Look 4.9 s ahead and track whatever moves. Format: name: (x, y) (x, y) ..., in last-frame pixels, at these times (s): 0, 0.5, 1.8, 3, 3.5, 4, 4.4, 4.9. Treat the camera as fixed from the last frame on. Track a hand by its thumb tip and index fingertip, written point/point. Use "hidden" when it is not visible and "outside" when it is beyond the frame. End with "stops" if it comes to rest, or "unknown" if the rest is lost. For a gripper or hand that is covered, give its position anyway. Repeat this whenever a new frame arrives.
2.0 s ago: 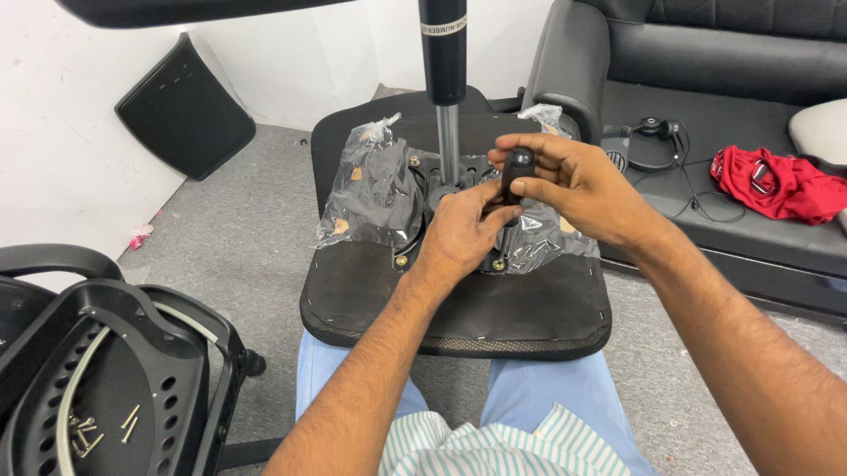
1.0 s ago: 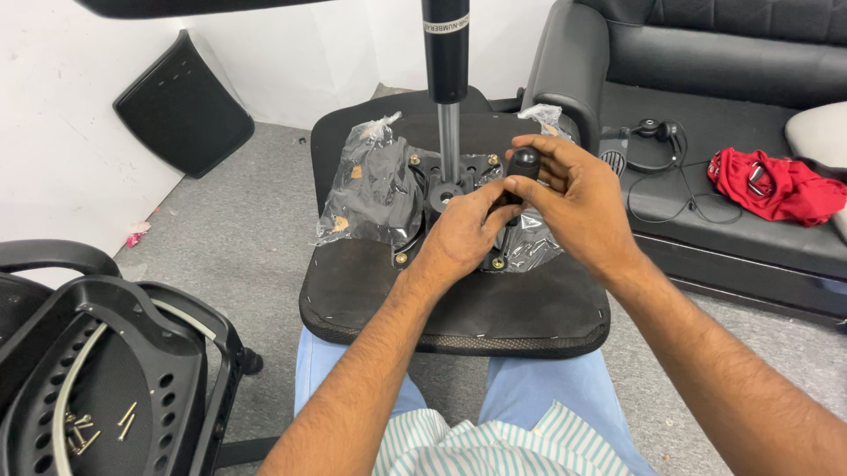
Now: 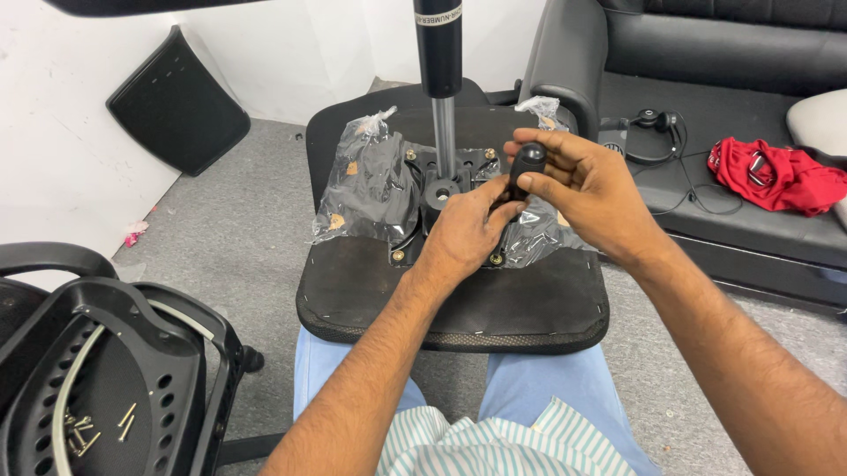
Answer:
black-handled screwdriver: (521, 178) (515, 180) (474, 206) (466, 206) (514, 193) (505, 185) stops
left hand: (522, 205)/(522, 182) (520, 218)/(509, 195) (357, 215)/(352, 193) (348, 235)/(330, 259) (392, 276)/(373, 315) (378, 255)/(316, 256) (337, 191)/(317, 169) (332, 194)/(305, 163)
right hand: (526, 180)/(518, 137) (512, 179)/(515, 143) (429, 221)/(460, 185) (432, 218)/(448, 179) (486, 217)/(480, 165) (474, 215)/(489, 167) (473, 211)/(491, 164) (471, 204)/(486, 159)

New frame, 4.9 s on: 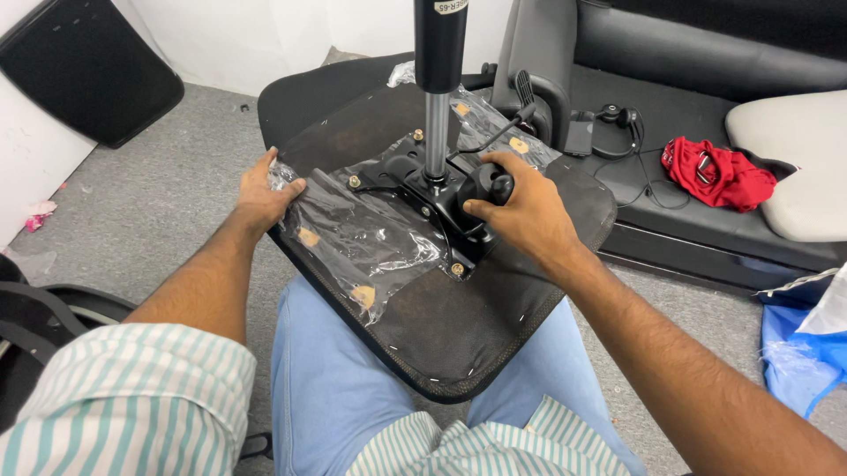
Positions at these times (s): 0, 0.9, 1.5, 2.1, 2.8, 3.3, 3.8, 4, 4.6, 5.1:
black-handled screwdriver: (500, 190) (504, 185) (510, 153) (509, 161) (503, 147) (484, 147) (455, 167) (422, 171) (409, 185) (409, 185)
black office chair seat with gas lift: (437, 214) (430, 214) (439, 221) (442, 216) (434, 223) (431, 230) (432, 239) stops
left hand: (303, 187)/(272, 150) (288, 212)/(241, 189) (333, 293)/(255, 285) (298, 215)/(269, 219) (331, 271)/(264, 257) (333, 278)/(268, 261) (402, 255)/(412, 221) (408, 242)/(416, 219) (403, 241)/(403, 230) (402, 240)/(402, 229)
right hand: (468, 209)/(485, 161) (475, 201)/(484, 153) (484, 172)/(516, 118) (486, 178)/(534, 123) (480, 168)/(502, 111) (452, 154)/(470, 99) (440, 141)/(437, 134) (423, 159)/(410, 130) (405, 166)/(382, 128) (405, 175)/(387, 129)

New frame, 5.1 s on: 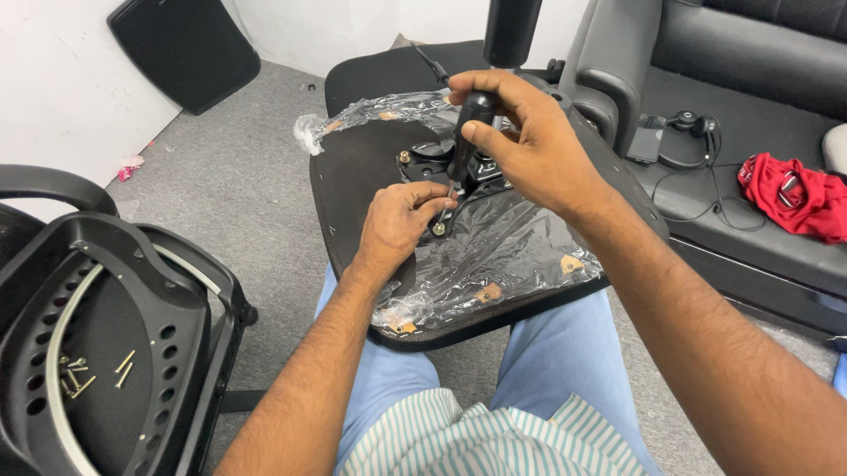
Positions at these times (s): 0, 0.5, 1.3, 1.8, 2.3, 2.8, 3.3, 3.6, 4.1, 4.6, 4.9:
left hand: (452, 201)/(452, 193) (452, 203)/(452, 195) (451, 204)/(455, 195) (449, 209)/(456, 201) (448, 208)/(455, 202) (445, 215)/(452, 212) (445, 219)/(453, 213) (446, 217)/(452, 212) (445, 218)/(452, 215) (468, 184)/(455, 131) (467, 170)/(458, 135)
right hand: (467, 131)/(456, 85) (465, 135)/(456, 91) (455, 140)/(470, 96) (447, 153)/(485, 112) (459, 158)/(441, 96) (433, 158)/(451, 100) (444, 155)/(454, 105) (438, 148)/(484, 121) (450, 158)/(459, 105) (441, 150)/(492, 114) (464, 157)/(464, 108)

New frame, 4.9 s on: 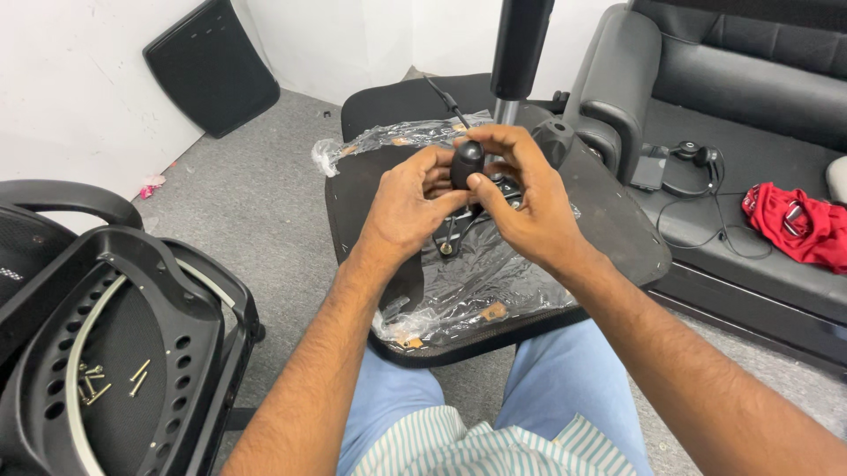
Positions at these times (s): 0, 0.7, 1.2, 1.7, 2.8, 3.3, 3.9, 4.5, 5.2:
black-handled screwdriver: (463, 178) (463, 176) (474, 173) (463, 182) (468, 182) (481, 176) (476, 182) (462, 183) (458, 184)
left hand: (475, 192)/(467, 160) (467, 192)/(457, 161) (481, 200)/(461, 163) (469, 199)/(463, 168) (479, 208)/(457, 187) (481, 207)/(463, 193) (477, 214)/(469, 183) (462, 225)/(458, 191) (451, 246)/(451, 235)
right hand: (473, 181)/(474, 136) (434, 178)/(470, 147) (456, 169)/(479, 141) (476, 187)/(450, 133) (469, 187)/(455, 142) (459, 180)/(497, 153) (458, 193)/(497, 159) (484, 189)/(459, 135) (465, 193)/(451, 146)

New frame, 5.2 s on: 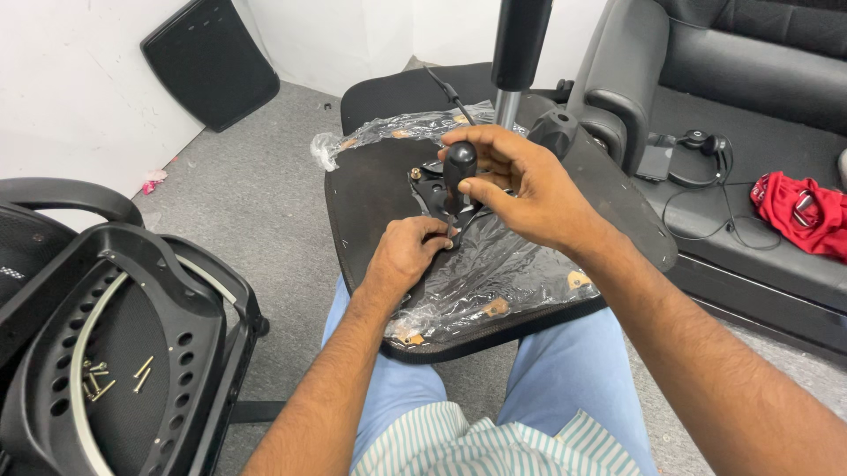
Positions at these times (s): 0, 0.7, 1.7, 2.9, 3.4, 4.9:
left hand: (451, 242)/(451, 231) (474, 186)/(452, 171) (461, 197)/(452, 171) (473, 211)/(462, 184) (452, 244)/(456, 234) (470, 205)/(456, 169)
right hand: (464, 188)/(449, 140) (448, 179)/(478, 136) (463, 172)/(459, 128) (464, 171)/(477, 132) (466, 173)/(469, 129) (452, 177)/(472, 138)

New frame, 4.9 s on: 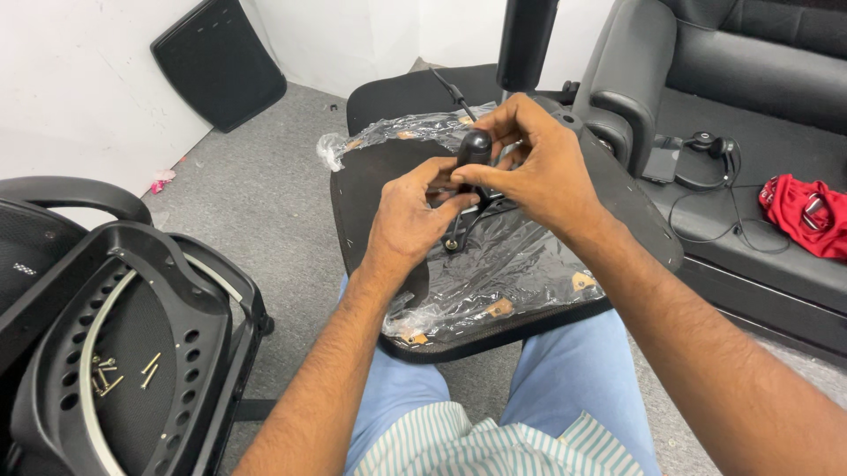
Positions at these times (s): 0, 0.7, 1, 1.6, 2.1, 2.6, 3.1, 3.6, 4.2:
left hand: (476, 203)/(462, 168) (467, 205)/(459, 186) (470, 210)/(460, 196) (472, 204)/(466, 182) (476, 197)/(462, 178) (474, 197)/(461, 168) (466, 189)/(462, 168) (481, 193)/(475, 170) (473, 196)/(470, 174)
right hand: (458, 175)/(479, 136) (474, 168)/(464, 118) (460, 169)/(480, 135) (475, 166)/(466, 118) (458, 168)/(487, 139) (454, 179)/(481, 140) (472, 168)/(451, 121) (451, 170)/(479, 137) (469, 180)/(484, 144)

